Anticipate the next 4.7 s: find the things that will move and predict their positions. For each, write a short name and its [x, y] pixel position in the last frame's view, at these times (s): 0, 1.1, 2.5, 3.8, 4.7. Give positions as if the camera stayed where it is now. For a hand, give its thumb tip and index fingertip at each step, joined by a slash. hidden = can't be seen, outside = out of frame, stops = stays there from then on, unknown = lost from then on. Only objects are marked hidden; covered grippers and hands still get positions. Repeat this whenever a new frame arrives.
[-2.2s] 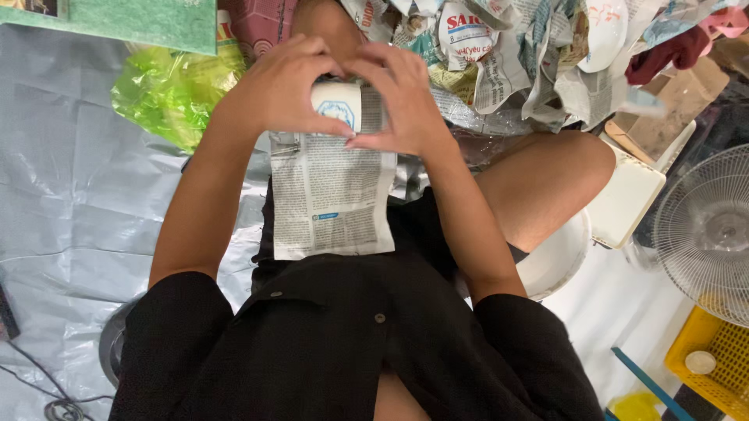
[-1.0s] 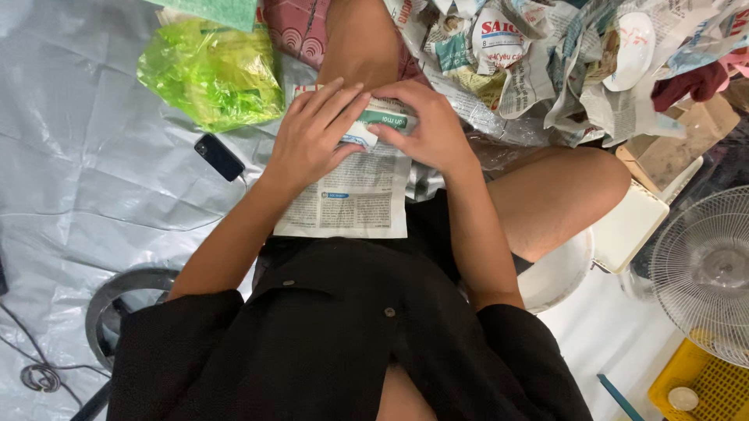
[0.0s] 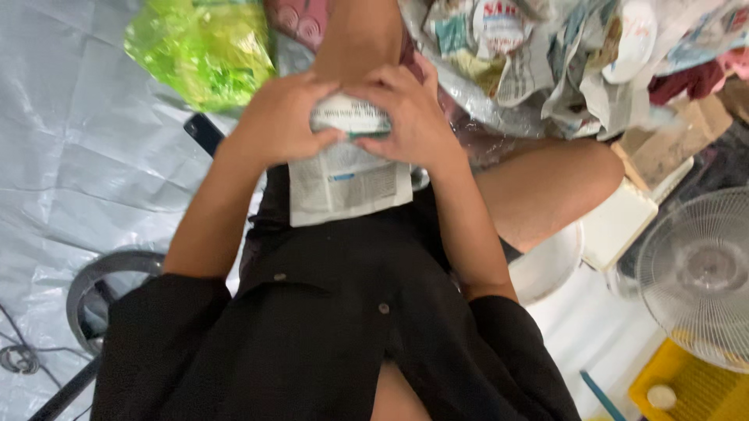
newspaper sheet with green picture: [350, 152] [340, 129] [338, 115] [330, 145] [321, 137]
left hand: [338, 140]/[334, 100] [341, 129]/[329, 75] [320, 133]/[330, 74] [332, 158]/[312, 129] [329, 160]/[322, 103]
right hand: [357, 146]/[349, 94] [356, 134]/[343, 83] [360, 132]/[341, 73] [362, 154]/[343, 130] [347, 137]/[340, 124]

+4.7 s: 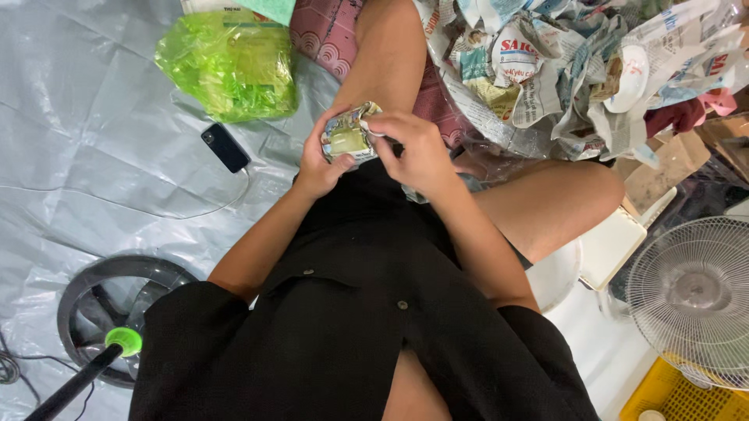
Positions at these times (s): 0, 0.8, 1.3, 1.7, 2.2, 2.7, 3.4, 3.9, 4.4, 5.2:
newspaper sheet with green picture: [349, 136] [367, 120] [441, 109] [515, 82] [545, 20] [560, 8] outside stops
newspaper sheet with blue lettering: hidden hidden hidden hidden hidden hidden hidden outside outside [472, 134]
left hand: [352, 160]/[346, 107] [360, 146]/[361, 90] [446, 104]/[451, 61] [494, 40]/[527, 36] [487, 121]/[500, 102] [458, 88]/[473, 76] outside outside unknown
right hand: [373, 137]/[368, 124] [382, 182]/[383, 115] [419, 135]/[472, 93] [500, 91]/[565, 57] [530, 32]/outside outside [365, 147]/[370, 78] [332, 122]/[330, 65] [344, 106]/[351, 50] [507, 134]/[509, 131]

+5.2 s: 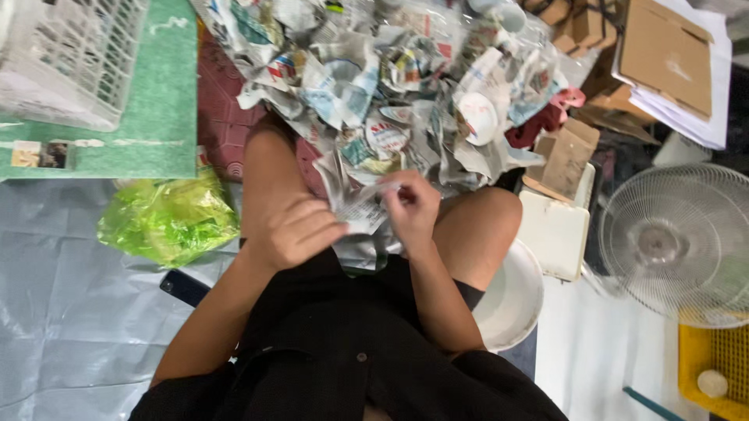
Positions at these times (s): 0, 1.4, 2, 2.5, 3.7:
newspaper sheet with blue lettering: [355, 199] [314, 206] [318, 161] [315, 162] [327, 192]
left hand: [334, 228]/[341, 221] [258, 170]/[259, 163] [270, 174]/[190, 137] [285, 169]/[260, 108] [284, 198]/[281, 189]
right hand: [388, 184]/[388, 181] [369, 181]/[375, 168] [389, 172]/[393, 163] [357, 200]/[362, 193] [397, 163]/[393, 161]

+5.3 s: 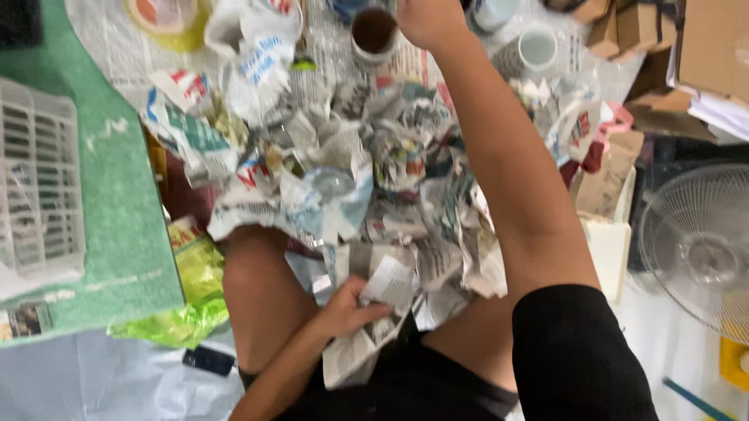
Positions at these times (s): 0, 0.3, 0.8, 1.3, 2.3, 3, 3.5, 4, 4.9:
newspaper sheet with blue lettering: [374, 306] [378, 310] [406, 272] [377, 251] [275, 308] [289, 325] [283, 326] [304, 328] [298, 297]
small orange patterned teacup: hidden outside [448, 81] [373, 350] [279, 317] [279, 326] [283, 329] [294, 343] hidden
left hand: [389, 313]/[395, 306] [393, 321]/[395, 320] [434, 271]/[435, 264] [339, 258]/[347, 246] [236, 312]/[235, 303] [240, 348]/[246, 343] [234, 321]/[213, 321] [264, 356]/[277, 351] [302, 362]/[288, 358]
right hand: [404, 2]/[412, 5] outside [452, 132]/[459, 124] [392, 374]/[399, 349] [298, 335]/[282, 340] [299, 342]/[283, 337] [298, 345]/[281, 346] [299, 348]/[287, 339] [304, 336]/[293, 333]

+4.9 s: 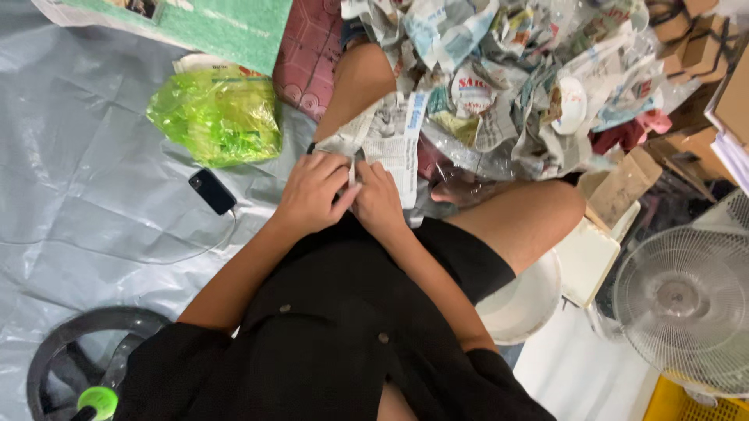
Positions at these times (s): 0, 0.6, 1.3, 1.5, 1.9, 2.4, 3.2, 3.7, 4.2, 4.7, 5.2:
newspaper sheet with blue lettering: [377, 143] [370, 155] [343, 136] [339, 139] [344, 149] [346, 170] [417, 119] [571, 65] [550, 63] stops
left hand: [355, 191]/[347, 181] [344, 198]/[341, 187] [328, 190]/[330, 186] [319, 132]/[314, 98] [360, 143]/[362, 123] [328, 175]/[341, 163] [372, 155]/[372, 133] [419, 172]/[435, 136] [416, 171]/[441, 144] [378, 96]/[389, 76] unknown
right hand: [349, 193]/[345, 182] [392, 197]/[404, 190] [335, 219]/[340, 172] [352, 195]/[334, 169] [357, 202]/[336, 176] [336, 194]/[342, 173] [407, 165]/[405, 148] [518, 108]/[534, 87] [504, 118]/[523, 97] [450, 135]/[445, 105] [339, 174]/[326, 139]

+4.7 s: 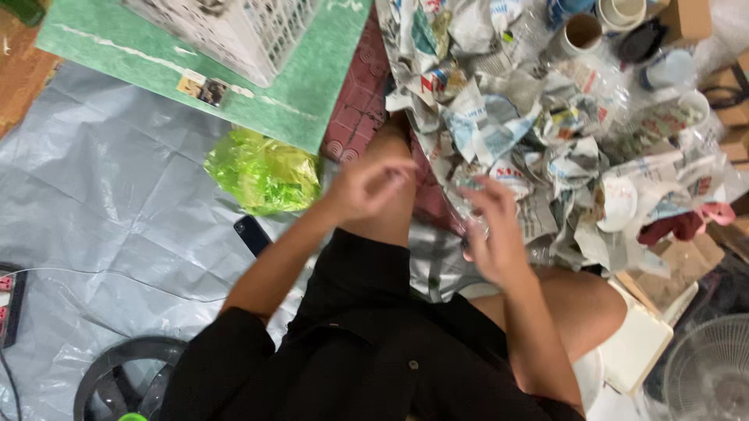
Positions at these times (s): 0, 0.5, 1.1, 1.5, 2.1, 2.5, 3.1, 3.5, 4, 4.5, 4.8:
small newspaper piece with red lettering: hidden hidden hidden outside [454, 233] [467, 209] [461, 214] [471, 208] [471, 223] [481, 193] [487, 203]
right hand: [469, 217]/[464, 190] [360, 254]/[350, 224] [317, 250]/[304, 218] [360, 248]/[360, 213] [462, 233]/[460, 229] [486, 227]/[475, 225] [485, 222]/[479, 217] [495, 216]/[490, 215] [515, 217]/[514, 217] [513, 216]/[508, 214] [531, 217]/[528, 215]

